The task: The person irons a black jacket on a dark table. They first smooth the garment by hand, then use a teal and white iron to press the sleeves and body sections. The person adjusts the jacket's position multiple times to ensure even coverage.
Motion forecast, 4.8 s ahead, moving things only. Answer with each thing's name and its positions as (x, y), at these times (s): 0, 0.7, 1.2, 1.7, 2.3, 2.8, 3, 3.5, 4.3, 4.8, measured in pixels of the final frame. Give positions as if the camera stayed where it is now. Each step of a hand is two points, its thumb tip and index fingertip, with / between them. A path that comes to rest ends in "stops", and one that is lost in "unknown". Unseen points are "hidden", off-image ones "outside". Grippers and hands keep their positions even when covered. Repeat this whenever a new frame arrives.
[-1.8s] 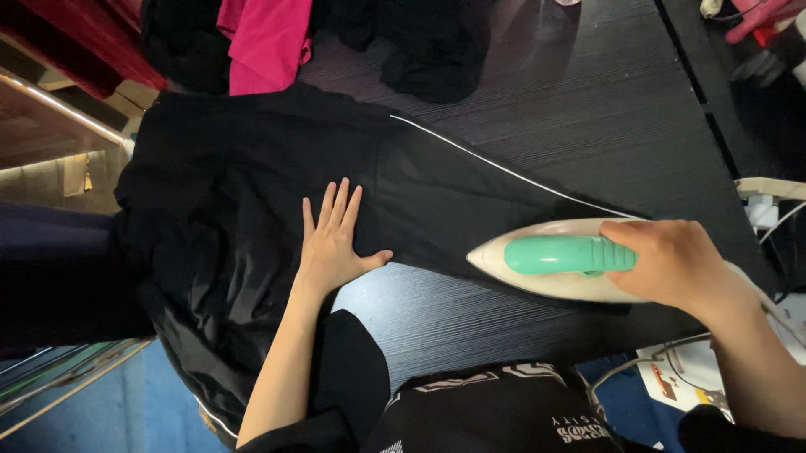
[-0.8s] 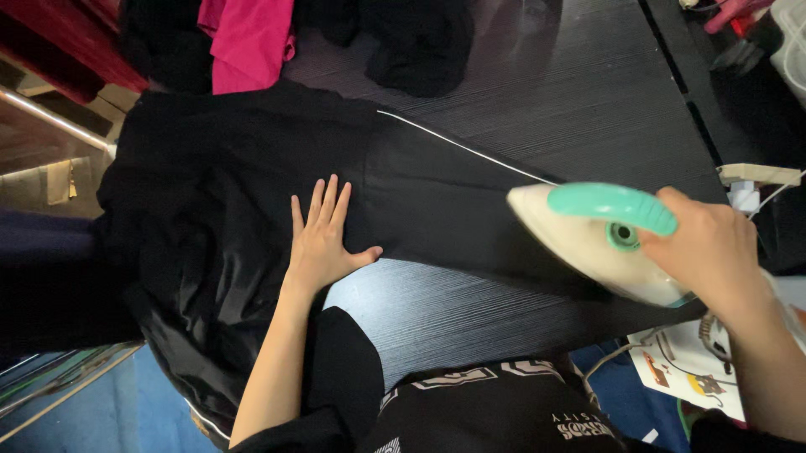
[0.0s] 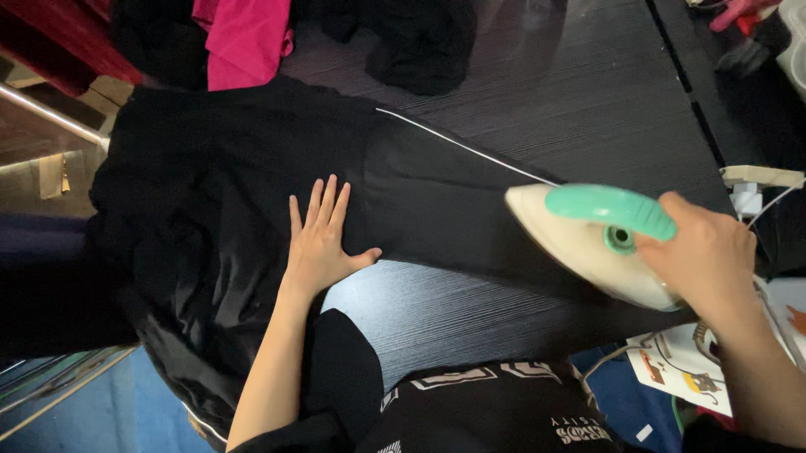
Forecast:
teal and white iron: (602, 242) (597, 243) (693, 84) (682, 42) (680, 58) (688, 68) (682, 63) stops
black jacket with white piping: (268, 204) (268, 204) (268, 204) (268, 204) (268, 204) (268, 204) (268, 204) (282, 206) (314, 208) (282, 194)
left hand: (376, 257)/(343, 185) (377, 257)/(342, 186) (375, 258)/(341, 186) (376, 261)/(339, 188) (373, 263)/(338, 191) (377, 262)/(337, 192) (360, 234)/(326, 183) (314, 112)/(315, 86) (333, 242)/(313, 209) (248, 266)/(268, 217)
right hand: (643, 228)/(665, 227) (650, 239)/(659, 221) (743, 95)/(760, 81) (705, 73)/(713, 71) (703, 78)/(709, 62) (685, 130)/(709, 98) (664, 157)/(690, 144) (578, 205)/(586, 195) (604, 236)/(601, 207) (619, 258)/(617, 237)

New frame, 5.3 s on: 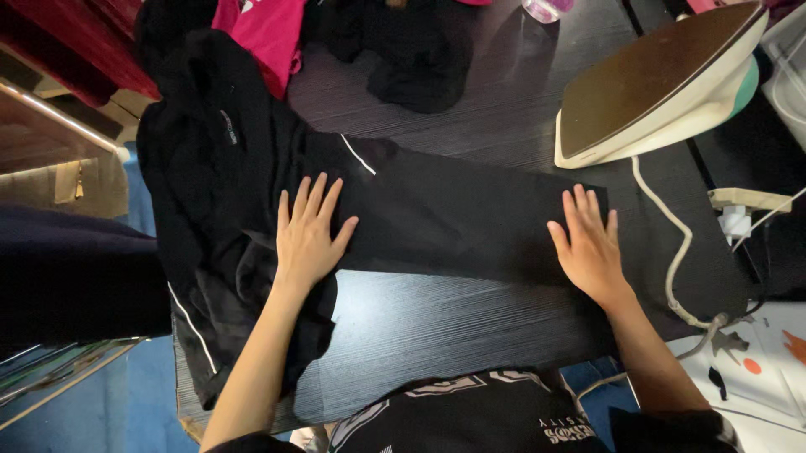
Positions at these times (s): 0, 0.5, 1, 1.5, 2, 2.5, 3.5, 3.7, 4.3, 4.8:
teal and white iron: (662, 91) (662, 91) (617, 93) (434, 203) (439, 195) (431, 212) (414, 220) (410, 217) (496, 243) (489, 239)
left hand: (353, 220)/(340, 181) (367, 241)/(348, 188) (378, 260)/(338, 206) (369, 263)/(333, 205) (369, 268)/(339, 211) (367, 273)/(338, 214) (366, 280)/(331, 210) (353, 273)/(332, 210) (358, 263)/(330, 208) (389, 224)/(368, 184)
right hand: (551, 225)/(569, 193) (677, 145)/(740, 121) (669, 80)/(678, 75) (440, 168)/(455, 172) (456, 175)/(478, 168) (449, 201)/(454, 188) (432, 206)/(429, 192) (423, 202)/(433, 193) (524, 246)/(521, 222) (496, 242)/(516, 226)

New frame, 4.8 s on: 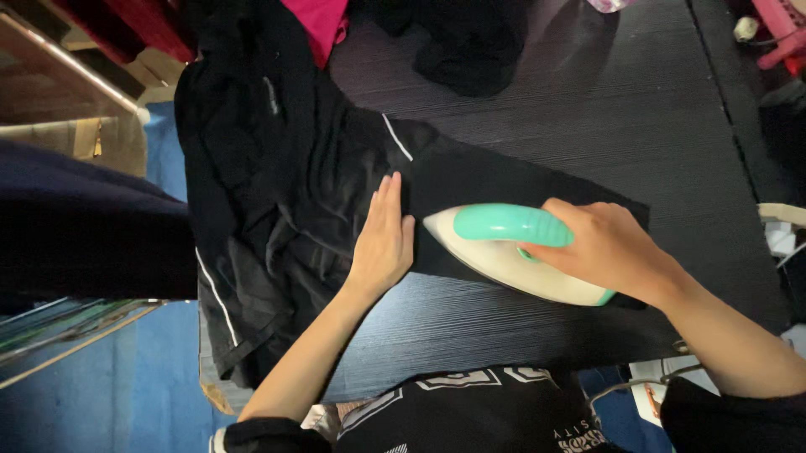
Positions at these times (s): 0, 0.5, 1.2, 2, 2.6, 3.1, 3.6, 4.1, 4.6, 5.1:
teal and white iron: (523, 249) (505, 211) (509, 209) (509, 217) (516, 238) (536, 250) (515, 234) (543, 258) (531, 246) (521, 237)
left hand: (413, 220)/(396, 178) (433, 236)/(412, 187) (433, 235)/(416, 193) (422, 236)/(407, 192) (406, 227)/(387, 184) (408, 226)/(386, 182) (431, 257)/(382, 183) (428, 256)/(382, 183) (426, 255)/(380, 182) (426, 247)/(383, 182)
right hand: (524, 251)/(547, 236) (499, 190)/(532, 184) (508, 202)/(535, 163) (518, 224)/(514, 153) (537, 253)/(515, 189) (568, 270)/(534, 215) (544, 252)/(513, 196) (570, 276)/(542, 217) (556, 266)/(529, 210) (545, 256)/(517, 202)

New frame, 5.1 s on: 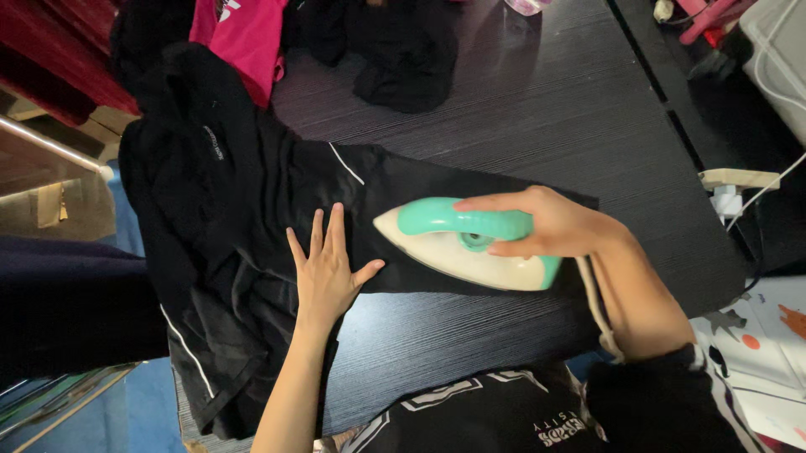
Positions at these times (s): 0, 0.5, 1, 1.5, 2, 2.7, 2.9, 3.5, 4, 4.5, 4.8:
teal and white iron: (469, 240) (528, 252) (505, 222) (554, 245) (537, 233) (579, 251) (558, 237) (579, 238) (595, 260) (582, 275) (579, 263)
left hand: (387, 263)/(334, 207) (405, 250)/(368, 198) (436, 228)/(411, 186) (446, 236)/(420, 190) (448, 242)/(421, 193) (448, 242)/(420, 193) (448, 242)/(420, 192) (445, 240)/(417, 191) (441, 236)/(417, 191) stops
right hand: (493, 255)/(458, 207) (555, 267)/(530, 214) (518, 231)/(510, 171) (570, 260)/(561, 197) (556, 245)/(545, 185) (601, 268)/(592, 206) (575, 251)/(566, 191) (604, 252)/(591, 190) (644, 277)/(610, 220) (632, 294)/(595, 247) (623, 281)/(587, 226)

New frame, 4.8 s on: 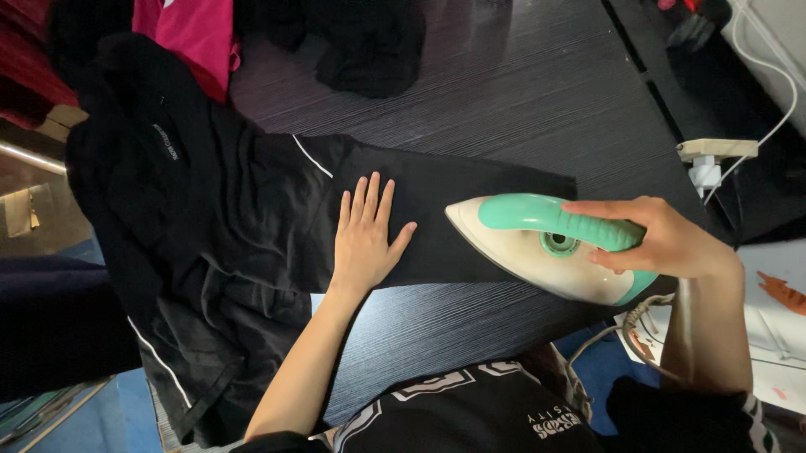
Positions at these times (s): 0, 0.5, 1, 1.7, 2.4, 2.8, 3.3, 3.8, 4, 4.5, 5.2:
teal and white iron: (552, 247) (506, 253) (462, 244) (496, 256) (483, 233) (531, 227) (543, 215) (591, 229) (593, 223) (619, 101) (645, 41)
left hand: (413, 224)/(387, 181) (388, 214)/(378, 180) (316, 215)/(341, 171) (382, 221)/(354, 171) (403, 224)/(376, 180) (409, 228)/(375, 178) (408, 226)/(373, 178) stops
right hand: (595, 262)/(559, 208) (544, 273)/(506, 233) (491, 255)/(437, 200) (536, 272)/(479, 213) (505, 241)/(488, 171) (556, 235)/(546, 166) (571, 219)/(568, 151) (626, 231)/(616, 165) (623, 207)/(618, 160) (669, 74)/(682, 51) (667, 66)/(688, 41)

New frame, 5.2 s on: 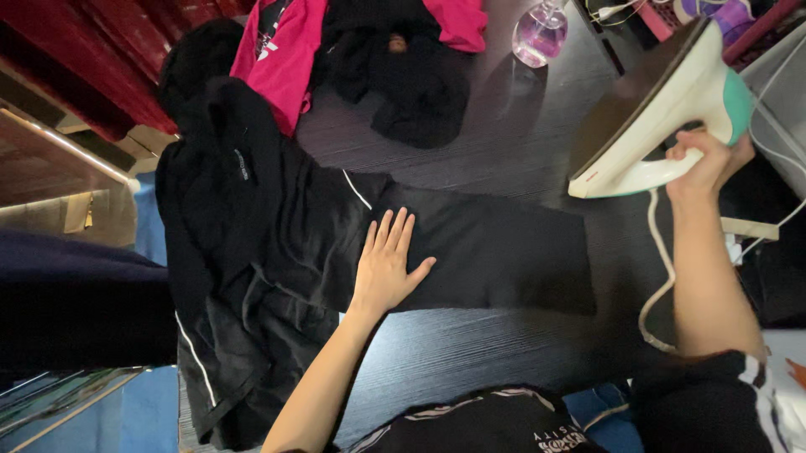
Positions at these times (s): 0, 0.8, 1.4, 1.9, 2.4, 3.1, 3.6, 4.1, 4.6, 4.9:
teal and white iron: (667, 116) (657, 137) (644, 141) stops
black jacket with white piping: (277, 245) (277, 245) (277, 245) (270, 227) (315, 183) (312, 197) (325, 206) (339, 220) (357, 230) (371, 232)
left hand: (432, 259)/(408, 214) (439, 237)/(429, 209) (251, 262)/(257, 238) (193, 134)/(198, 110) unknown
right hand: (688, 138)/(707, 119) (671, 156)/(680, 138) (535, 245)/(552, 212) (476, 267)/(474, 262) (485, 174)/(492, 152) (471, 116)/(483, 72) (358, 204)/(365, 175) (397, 222)/(414, 166) (494, 273)/(502, 238) (517, 286)/(535, 252)

